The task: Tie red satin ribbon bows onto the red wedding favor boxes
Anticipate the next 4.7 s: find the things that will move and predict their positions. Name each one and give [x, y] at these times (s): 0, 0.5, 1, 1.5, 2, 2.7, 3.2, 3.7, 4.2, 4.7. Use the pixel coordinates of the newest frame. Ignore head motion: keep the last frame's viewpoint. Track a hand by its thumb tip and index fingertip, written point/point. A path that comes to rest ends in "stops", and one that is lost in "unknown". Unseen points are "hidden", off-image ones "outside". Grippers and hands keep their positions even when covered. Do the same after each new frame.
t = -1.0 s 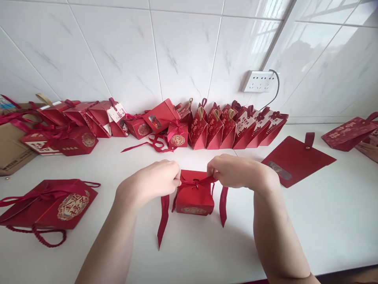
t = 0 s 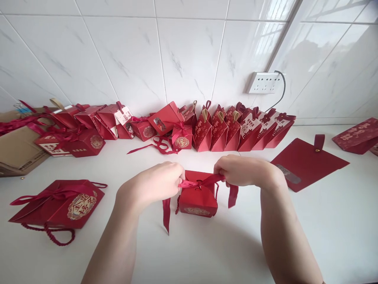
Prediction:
red hexagonal favor box: [198, 196] [197, 195] [194, 202] [189, 209] [191, 208] [194, 213] [193, 211] [193, 212] [189, 209] [193, 213]
red satin ribbon: [199, 183] [197, 183] [195, 189] [190, 188] [190, 183] [190, 186] [190, 182] [190, 181] [187, 184] [191, 187]
left hand: [168, 189]/[171, 188] [165, 192]/[171, 189] [169, 195]/[171, 190] [168, 192]/[176, 187] [183, 183]/[183, 186] [177, 190]/[183, 194] [177, 186]/[183, 187] [194, 177]/[198, 177] [186, 175]/[191, 174] [185, 183]/[189, 171]
right hand: [234, 178]/[231, 181] [217, 178]/[229, 186] [206, 189]/[201, 197] [202, 181]/[196, 186] [196, 183]/[198, 179] [195, 183]/[191, 179] [195, 183]/[190, 179] [196, 187]/[189, 187] [194, 189]/[190, 192] [194, 191]/[193, 190]

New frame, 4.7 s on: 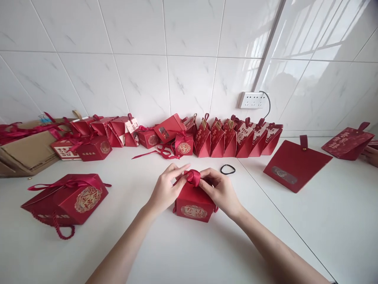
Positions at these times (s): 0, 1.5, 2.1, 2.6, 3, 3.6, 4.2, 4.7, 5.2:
left hand: [187, 174]/[191, 165] [194, 176]/[197, 183] [192, 176]/[191, 187] [190, 171]/[188, 185] [188, 170]/[186, 181] [192, 177]/[189, 181] [182, 171]/[174, 180] stops
right hand: [196, 177]/[195, 179] [197, 175]/[200, 178] [197, 176]/[199, 179] [196, 183]/[195, 182] [202, 177]/[199, 181] [197, 182]/[198, 184] [207, 180]/[203, 188] [208, 187]/[210, 194] [211, 184]/[221, 190]

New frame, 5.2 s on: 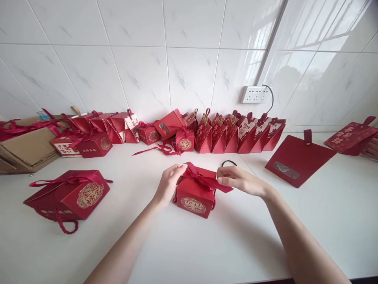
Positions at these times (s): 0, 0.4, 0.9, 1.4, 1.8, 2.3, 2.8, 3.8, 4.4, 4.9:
red hexagonal favor box: [196, 195] [197, 196] [201, 196] [202, 195] [202, 196] [203, 189] [205, 189] [204, 189] [203, 190] [189, 195]
red satin ribbon: [198, 177] [201, 176] [202, 176] [202, 177] [202, 178] [201, 173] [202, 173] [203, 175] [202, 174] [190, 181]
left hand: [187, 166]/[176, 178] [189, 173]/[182, 181] [191, 177]/[181, 184] [191, 172]/[182, 183] [192, 175]/[182, 187] [191, 174]/[180, 184] [192, 175]/[181, 185] [189, 175]/[176, 184] [174, 160]/[183, 165] [170, 159]/[174, 166]
right hand: [215, 181]/[225, 187] [219, 166]/[228, 176] [214, 164]/[223, 174] [226, 151]/[237, 166] [214, 184]/[228, 209] [211, 182]/[230, 191] [213, 170]/[228, 184] [221, 176]/[230, 181] [221, 197]/[230, 189] [215, 174]/[219, 176]

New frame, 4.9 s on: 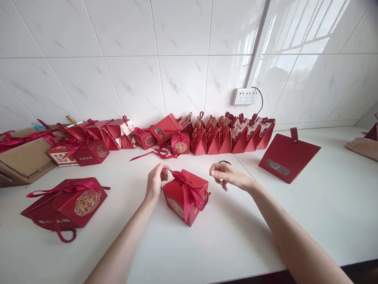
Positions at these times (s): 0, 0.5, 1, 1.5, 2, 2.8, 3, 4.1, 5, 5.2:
red hexagonal favor box: [185, 197] [190, 189] [190, 189] [195, 170] [197, 168] [198, 169] [197, 169] [188, 177] [183, 174] [184, 175]
red satin ribbon: [186, 183] [191, 176] [192, 176] [192, 168] [195, 165] [196, 167] [196, 167] [190, 177] [186, 173] [187, 174]
left hand: [165, 163]/[170, 169] [177, 168]/[176, 167] [177, 168]/[175, 174] [178, 170]/[174, 178] [186, 174]/[179, 186] [193, 184]/[184, 195] [191, 184]/[182, 194] [190, 176]/[177, 163] [185, 172]/[170, 163] unknown
right hand: [208, 175]/[213, 177] [202, 185]/[197, 168] [204, 207]/[199, 161] [205, 185]/[203, 155] [207, 181]/[207, 150] [208, 182]/[207, 150] [208, 182]/[206, 151] [203, 189]/[196, 157] [173, 196]/[177, 209] [175, 202]/[176, 210]

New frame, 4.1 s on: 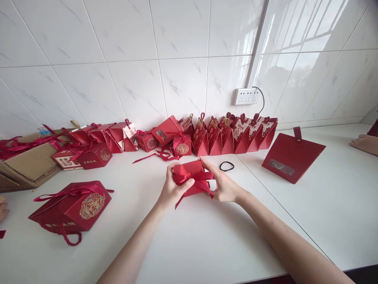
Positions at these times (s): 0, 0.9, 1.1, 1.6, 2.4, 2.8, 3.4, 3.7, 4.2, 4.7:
right hand: [206, 190]/[198, 159] [176, 198]/[180, 211] [178, 204]/[180, 212] [188, 217]/[192, 221] [204, 169]/[212, 189] [196, 181]/[206, 185] [206, 188]/[215, 188] [208, 180]/[215, 184] [198, 175]/[202, 178] [199, 174]/[204, 177]

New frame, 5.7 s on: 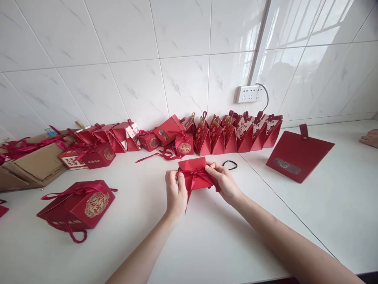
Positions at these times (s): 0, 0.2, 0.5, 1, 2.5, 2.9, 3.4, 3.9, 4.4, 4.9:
red hexagonal favor box: [194, 174] [194, 174] [193, 175] [193, 175] [196, 176] [195, 176] [196, 176] [200, 170] [211, 160] [203, 166]
red satin ribbon: [194, 174] [194, 173] [193, 174] [193, 174] [194, 180] [196, 177] [194, 175] [196, 170] [206, 157] [198, 168]
left hand: [179, 174]/[180, 178] [178, 174]/[180, 179] [178, 174]/[180, 178] [179, 173]/[175, 184] [181, 174]/[178, 185] [181, 175]/[178, 185] [184, 173]/[177, 186] [189, 177]/[186, 179] [191, 180]/[189, 188] [179, 174]/[176, 177]
right hand: [205, 166]/[211, 174] [205, 165]/[212, 175] [207, 165]/[211, 174] [204, 165]/[209, 173] [195, 198]/[195, 205] [203, 208]/[202, 212] [200, 185]/[204, 157] [201, 187]/[206, 156] [208, 174]/[221, 147] [203, 182]/[212, 155]

